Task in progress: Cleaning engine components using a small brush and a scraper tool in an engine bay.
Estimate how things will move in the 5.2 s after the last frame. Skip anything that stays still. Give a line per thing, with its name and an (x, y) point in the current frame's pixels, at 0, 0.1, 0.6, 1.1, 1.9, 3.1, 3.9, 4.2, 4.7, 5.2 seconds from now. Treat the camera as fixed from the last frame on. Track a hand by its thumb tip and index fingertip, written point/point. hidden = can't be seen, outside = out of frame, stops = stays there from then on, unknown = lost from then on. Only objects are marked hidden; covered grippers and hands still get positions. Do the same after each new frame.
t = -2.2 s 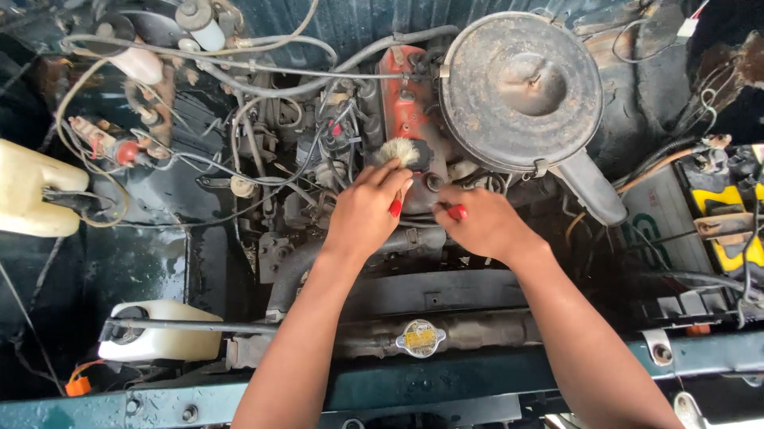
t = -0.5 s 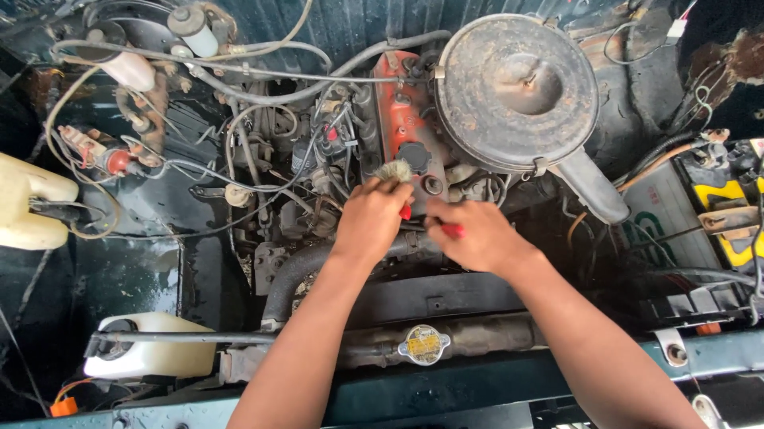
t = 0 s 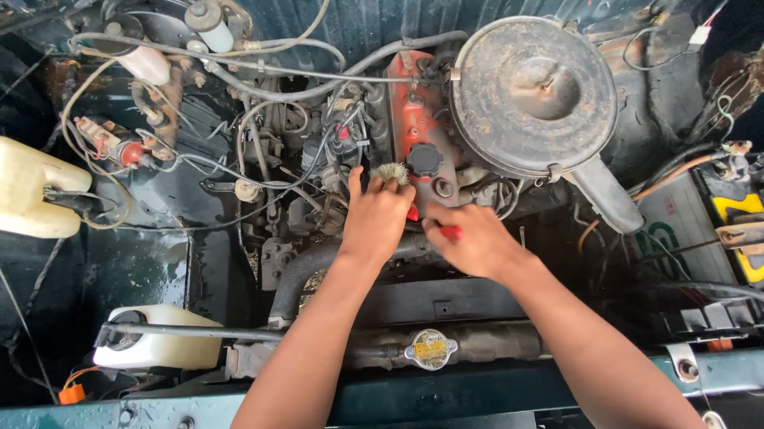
small wooden brush with red tip: (400, 193) (400, 192) (408, 197) (410, 196) (414, 198) (412, 198) (400, 192) (405, 196) (402, 196) (435, 227)
red-handled scraper tool: (445, 230) (464, 217) (459, 217) (467, 214) (461, 221) (456, 225) (463, 224) (487, 190) (495, 182) (497, 186)
left hand: (399, 201)/(403, 199) (397, 200)/(401, 198) (405, 204)/(412, 199) (411, 201)/(413, 200) (414, 208)/(417, 207) (409, 207)/(417, 205) (409, 202)/(413, 200) (411, 206)/(416, 203) (405, 210)/(415, 208) (432, 234)/(439, 238)
right hand: (431, 231)/(429, 228) (452, 220)/(448, 227) (452, 213)/(450, 219) (458, 216)/(454, 219) (450, 223)/(448, 228) (450, 227)/(444, 228) (445, 222)/(432, 224) (476, 200)/(500, 220) (489, 188)/(511, 213) (487, 185)/(489, 183)

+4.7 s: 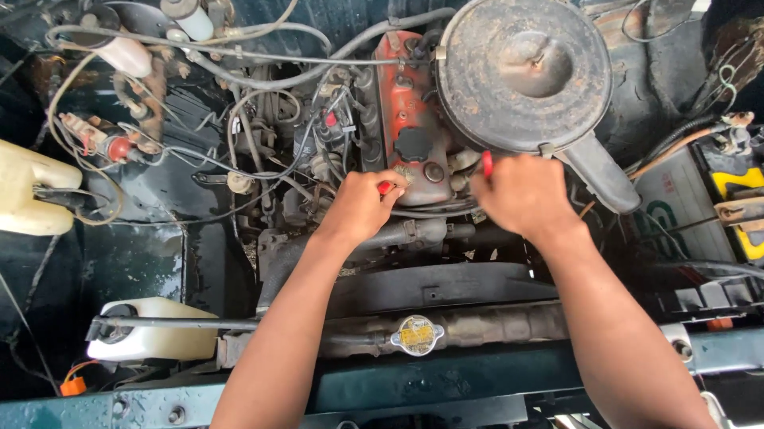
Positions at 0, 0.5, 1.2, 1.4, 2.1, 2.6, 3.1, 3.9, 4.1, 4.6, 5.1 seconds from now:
small wooden brush with red tip: (392, 184) (427, 215) (438, 211) (423, 206) (447, 223) (445, 226) (450, 230) (382, 193) (394, 211) (392, 205) (392, 204)
red-handled scraper tool: (486, 167) (487, 170) (478, 174) (480, 178) (467, 184) (464, 182) (458, 186) (441, 202) (452, 188) (472, 167) (467, 172)
left hand: (395, 198)/(405, 196) (424, 221)/(431, 225) (448, 217)/(445, 224) (427, 212)/(417, 224) (451, 227)/(456, 234) (439, 230)/(454, 231) (445, 236)/(455, 240) (385, 207)/(395, 211) (394, 216)/(396, 222) (390, 204)/(403, 206) (395, 207)/(395, 210)
right hand: (479, 173)/(504, 197) (477, 170)/(480, 168) (471, 176)/(475, 174) (469, 179)/(476, 177) (457, 187)/(458, 181) (448, 185)/(448, 179) (444, 187)/(442, 179) (432, 207)/(432, 213) (444, 197)/(469, 214) (466, 182)/(485, 205) (456, 183)/(477, 208)

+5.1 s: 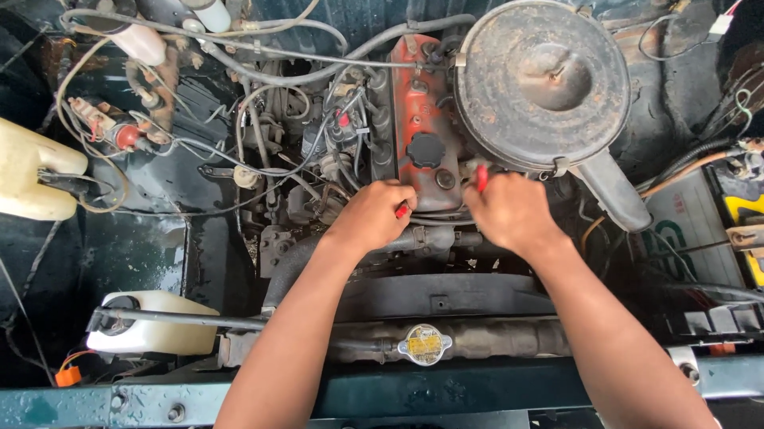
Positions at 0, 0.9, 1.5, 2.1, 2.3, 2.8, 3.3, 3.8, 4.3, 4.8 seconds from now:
small wooden brush with red tip: (402, 207) (404, 208) (401, 206) (415, 203) (424, 209) (471, 200) (452, 208) (427, 204) (424, 205) (441, 209)
red-handled scraper tool: (480, 180) (486, 175) (515, 166) (521, 169) (503, 180) (506, 177) stops
left hand: (405, 211)/(405, 214) (405, 212)/(409, 214) (402, 210)/(405, 215) (420, 209)/(432, 208) (432, 214)/(447, 211) (483, 199)/(481, 211) (461, 223)/(463, 225) (445, 211)/(449, 207) (444, 216)/(446, 213) (452, 215)/(454, 213)
right hand: (469, 191)/(488, 216) (473, 188)/(497, 209) (493, 174)/(513, 199) (505, 164)/(514, 170) (493, 172)/(499, 177) (496, 170)/(498, 168) stops

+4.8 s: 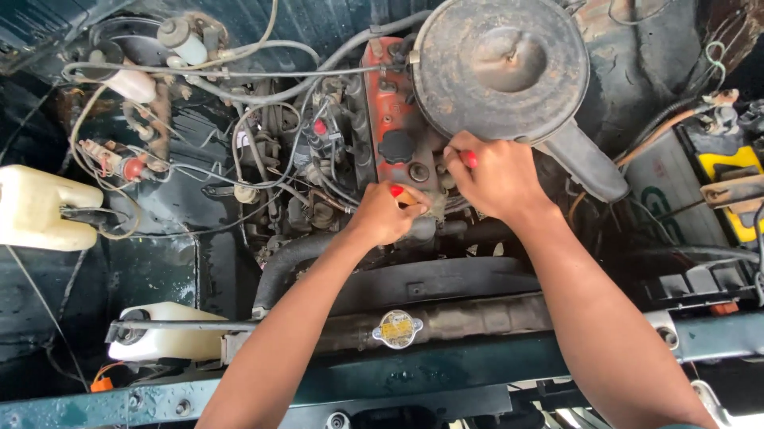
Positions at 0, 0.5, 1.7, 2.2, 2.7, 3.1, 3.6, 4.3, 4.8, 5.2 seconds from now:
small wooden brush with red tip: (412, 199) (407, 196) (367, 183) (357, 170) (372, 172) (374, 172) (364, 174) (376, 172) (373, 166) (381, 172)
red-handled scraper tool: (467, 158) (464, 158) (457, 157) (438, 182) (415, 196) (464, 168) (445, 175) (413, 195) (419, 180) (451, 168)
left hand: (423, 204)/(426, 201) (424, 205)/(421, 205) (381, 186)/(392, 178) (367, 173)/(371, 168) (379, 171)/(382, 170) (378, 175)/(373, 178) (373, 174)/(357, 194) (375, 174)/(369, 171) (377, 168)/(370, 165) (381, 171)/(375, 175)
right hand: (455, 153)/(458, 153) (451, 155)/(459, 154) (442, 169)/(455, 173) (420, 193)/(423, 202) (390, 204)/(390, 213) (444, 171)/(464, 190) (423, 187)/(449, 205) (391, 196)/(400, 218) (406, 187)/(396, 182) (438, 183)/(441, 185)

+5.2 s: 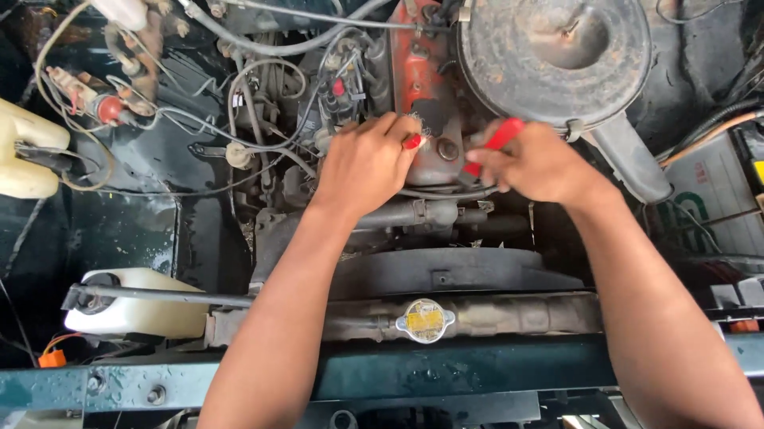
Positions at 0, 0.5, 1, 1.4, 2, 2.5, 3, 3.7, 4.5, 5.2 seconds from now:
small wooden brush with red tip: (414, 138) (423, 142) (422, 148) (420, 151) (429, 163) (455, 176) (440, 168) (461, 164) (436, 167) (450, 171)
red-handled scraper tool: (493, 144) (520, 130) (504, 137) (501, 145) (517, 124) (506, 128) (518, 123) (508, 125) (525, 120) (515, 122)
left hand: (416, 137)/(406, 141) (422, 147)/(430, 145) (422, 152)/(432, 150) (422, 154)/(433, 152) (445, 176)/(450, 171) (475, 189)/(458, 191) (451, 181)/(434, 194) (474, 179)/(458, 184) (449, 185)/(443, 188) (455, 188)/(441, 192)
right hand: (476, 160)/(476, 163) (503, 138)/(504, 156) (487, 146)/(478, 154) (482, 158)/(482, 162) (510, 127)/(507, 134) (494, 132)/(493, 131) (505, 126)/(505, 123) (496, 130)/(499, 124) (511, 125)/(513, 126) (504, 124)/(505, 123)

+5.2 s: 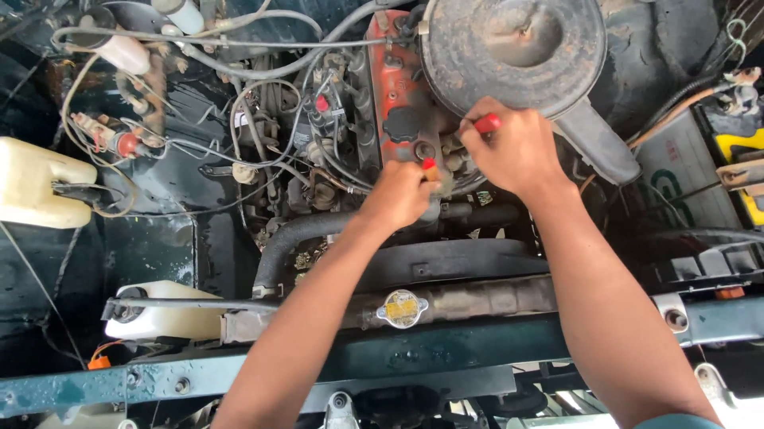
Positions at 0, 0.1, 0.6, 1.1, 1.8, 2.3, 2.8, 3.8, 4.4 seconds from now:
small wooden brush with red tip: (432, 174) (456, 171) (399, 171) (375, 147) (381, 147) (371, 153) (373, 145) (387, 157) (382, 159)
red-handled scraper tool: (481, 125) (473, 130) (470, 139) (425, 170) (422, 168) (475, 148) (417, 162) (425, 166) (420, 173)
left hand: (438, 189)/(427, 194) (458, 183)/(449, 186) (416, 182)/(406, 186) (373, 157)/(377, 152) (388, 156)/(375, 159) (385, 161)/(370, 176) (380, 150)/(371, 158) (394, 163)/(389, 167) (390, 160)/(385, 168)
right hand: (471, 128)/(473, 127) (463, 133)/(466, 131) (463, 146)/(468, 142) (409, 176)/(413, 179) (405, 171)/(410, 187) (466, 152)/(473, 158) (398, 168)/(395, 177) (413, 177)/(417, 181) (404, 179)/(408, 184)

